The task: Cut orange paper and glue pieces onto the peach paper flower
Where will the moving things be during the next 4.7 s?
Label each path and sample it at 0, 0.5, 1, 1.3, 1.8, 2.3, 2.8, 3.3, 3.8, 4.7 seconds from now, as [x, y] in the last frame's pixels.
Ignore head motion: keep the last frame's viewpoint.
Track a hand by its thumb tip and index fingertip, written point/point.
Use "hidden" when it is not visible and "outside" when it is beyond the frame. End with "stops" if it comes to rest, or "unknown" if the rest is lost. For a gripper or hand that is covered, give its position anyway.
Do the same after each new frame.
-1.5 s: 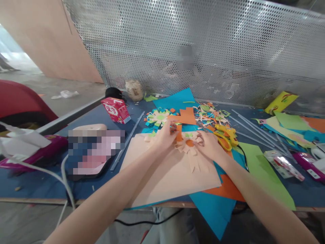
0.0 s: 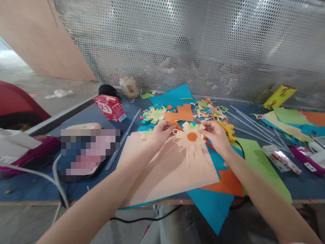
peach paper flower with orange center: [192, 138] [192, 140] [192, 139] [190, 140] [189, 141] [189, 142] [189, 145] stops
orange paper strip: [175, 126] [178, 127] [179, 127] [177, 127] [176, 126] [176, 124] [175, 123] [176, 123] [174, 123] [182, 129]
yellow hot glue gun: [228, 130] [228, 130] [228, 130] [228, 130] [228, 130] [228, 130] [222, 127] [225, 124] [228, 109] [198, 130]
left hand: [179, 126]/[176, 126] [183, 126]/[180, 129] [187, 133]/[184, 127] [186, 133]/[183, 129] [185, 133]/[182, 131] [180, 126]/[179, 126] [176, 125]/[176, 125] [176, 126]/[175, 124] [176, 125]/[176, 126] [184, 130]/[183, 132]
right hand: [199, 131]/[202, 126] [199, 132]/[202, 128] [199, 131]/[203, 127] [198, 133]/[201, 128] [196, 135]/[200, 129] [199, 133]/[200, 129] [220, 129]/[234, 128] [221, 126]/[229, 127] [221, 118]/[235, 111] [200, 139]/[204, 125]

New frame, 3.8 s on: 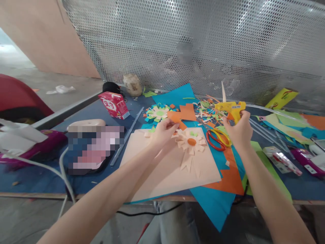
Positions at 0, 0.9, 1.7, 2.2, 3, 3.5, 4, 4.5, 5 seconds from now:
orange paper strip: [178, 122] [186, 127] [199, 105] [200, 104] [201, 103] [181, 118] [181, 123] stops
yellow hot glue gun: [232, 110] [202, 129] [240, 106] [242, 107] [239, 108] [214, 118] [211, 121] [208, 122] [206, 122]
left hand: [180, 124]/[179, 125] [188, 129]/[187, 131] [203, 106]/[199, 109] [221, 114]/[219, 112] [205, 106]/[202, 107] [183, 119]/[181, 120] [180, 125]/[181, 127] stops
right hand: [225, 118]/[238, 112] [203, 138]/[207, 124] [234, 114]/[241, 110] [233, 114]/[244, 112] [228, 116]/[239, 112] [211, 126]/[218, 119] [210, 128]/[218, 121] [210, 129]/[215, 124] [210, 130]/[214, 124]

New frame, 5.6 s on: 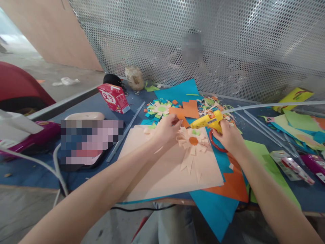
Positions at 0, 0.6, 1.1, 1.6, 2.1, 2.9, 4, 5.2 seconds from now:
yellow hot glue gun: [210, 121] [212, 119] [218, 120] [213, 121] [214, 120] [213, 120] [215, 120] [226, 129]
right hand: [213, 128]/[216, 122] [215, 128]/[218, 122] [211, 128]/[224, 120] [212, 128]/[218, 123] [214, 128]/[219, 123] [213, 128]/[219, 124] [214, 127]/[220, 124] [197, 137]/[197, 134]

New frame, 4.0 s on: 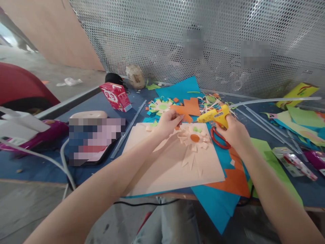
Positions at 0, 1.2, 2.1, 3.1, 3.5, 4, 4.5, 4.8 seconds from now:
peach paper flower with orange center: [195, 139] [194, 139] [197, 140] [208, 132] stops
orange paper strip: [186, 117] [182, 113] [176, 109] [186, 114] [189, 119] stops
yellow hot glue gun: [216, 117] [227, 126] stops
left hand: [184, 116]/[183, 118] [180, 114]/[181, 115] [176, 114]/[175, 112] [186, 116]/[184, 118] [192, 122]/[192, 120] [189, 126]/[194, 122] [194, 127]/[196, 123] [195, 127]/[196, 124]
right hand: [216, 124]/[222, 121] [198, 134]/[199, 131] [202, 137]/[203, 124] [211, 125]/[215, 117] stops

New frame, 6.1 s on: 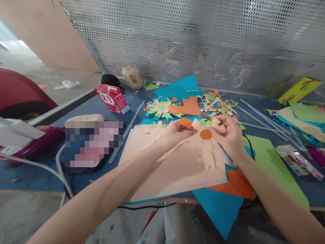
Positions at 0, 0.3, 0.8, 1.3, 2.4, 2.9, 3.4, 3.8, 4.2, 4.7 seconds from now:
peach paper flower with orange center: [206, 136] [206, 136] [205, 136] [204, 135] [202, 143] [207, 135] [205, 132] [206, 131] [204, 134] [198, 132]
orange paper strip: [187, 123] [187, 123] [186, 123] [188, 121] [199, 124] [200, 149] [202, 155] [206, 148] [206, 141] [195, 109]
left hand: [199, 132]/[196, 130] [200, 133]/[199, 130] [199, 133]/[197, 131] [198, 130]/[196, 127] [200, 132]/[197, 134] [199, 138]/[200, 136] [197, 140]/[200, 142] [197, 138]/[200, 138] [198, 134]/[199, 132] [193, 123]/[188, 115]
right hand: [211, 129]/[214, 121] [210, 130]/[215, 122] [210, 130]/[215, 122] [209, 130]/[211, 123] [203, 134]/[205, 134] [211, 141]/[209, 144] [211, 141]/[211, 144] [214, 138]/[211, 136] [210, 134]/[211, 133] [203, 133]/[207, 126]

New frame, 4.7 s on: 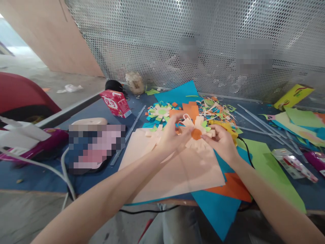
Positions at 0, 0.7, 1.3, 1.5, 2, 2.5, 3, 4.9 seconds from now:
peach paper flower with orange center: [197, 135] [198, 134] [202, 131] [189, 118] [186, 115] [181, 114] [176, 115] [173, 114]
orange paper strip: [193, 114] [193, 115] [195, 155] [193, 139] [192, 135] [193, 132] [188, 130] [186, 129]
yellow hot glue gun: [226, 128] [226, 128] [226, 128] [226, 128] [222, 126] [222, 111] [213, 117] [210, 117]
left hand: [192, 127]/[187, 119] [196, 135]/[194, 114] [199, 133]/[198, 129] [193, 126]/[187, 123] [190, 123]/[184, 122] [188, 121]/[182, 127] [182, 119]/[178, 121] [179, 119]/[174, 121]
right hand: [202, 136]/[205, 130] [203, 135]/[205, 132] [211, 136]/[210, 135] [220, 125]/[222, 118] [217, 127]/[227, 128] [220, 124]/[231, 115] [215, 128]/[221, 119] [216, 128]/[217, 118]

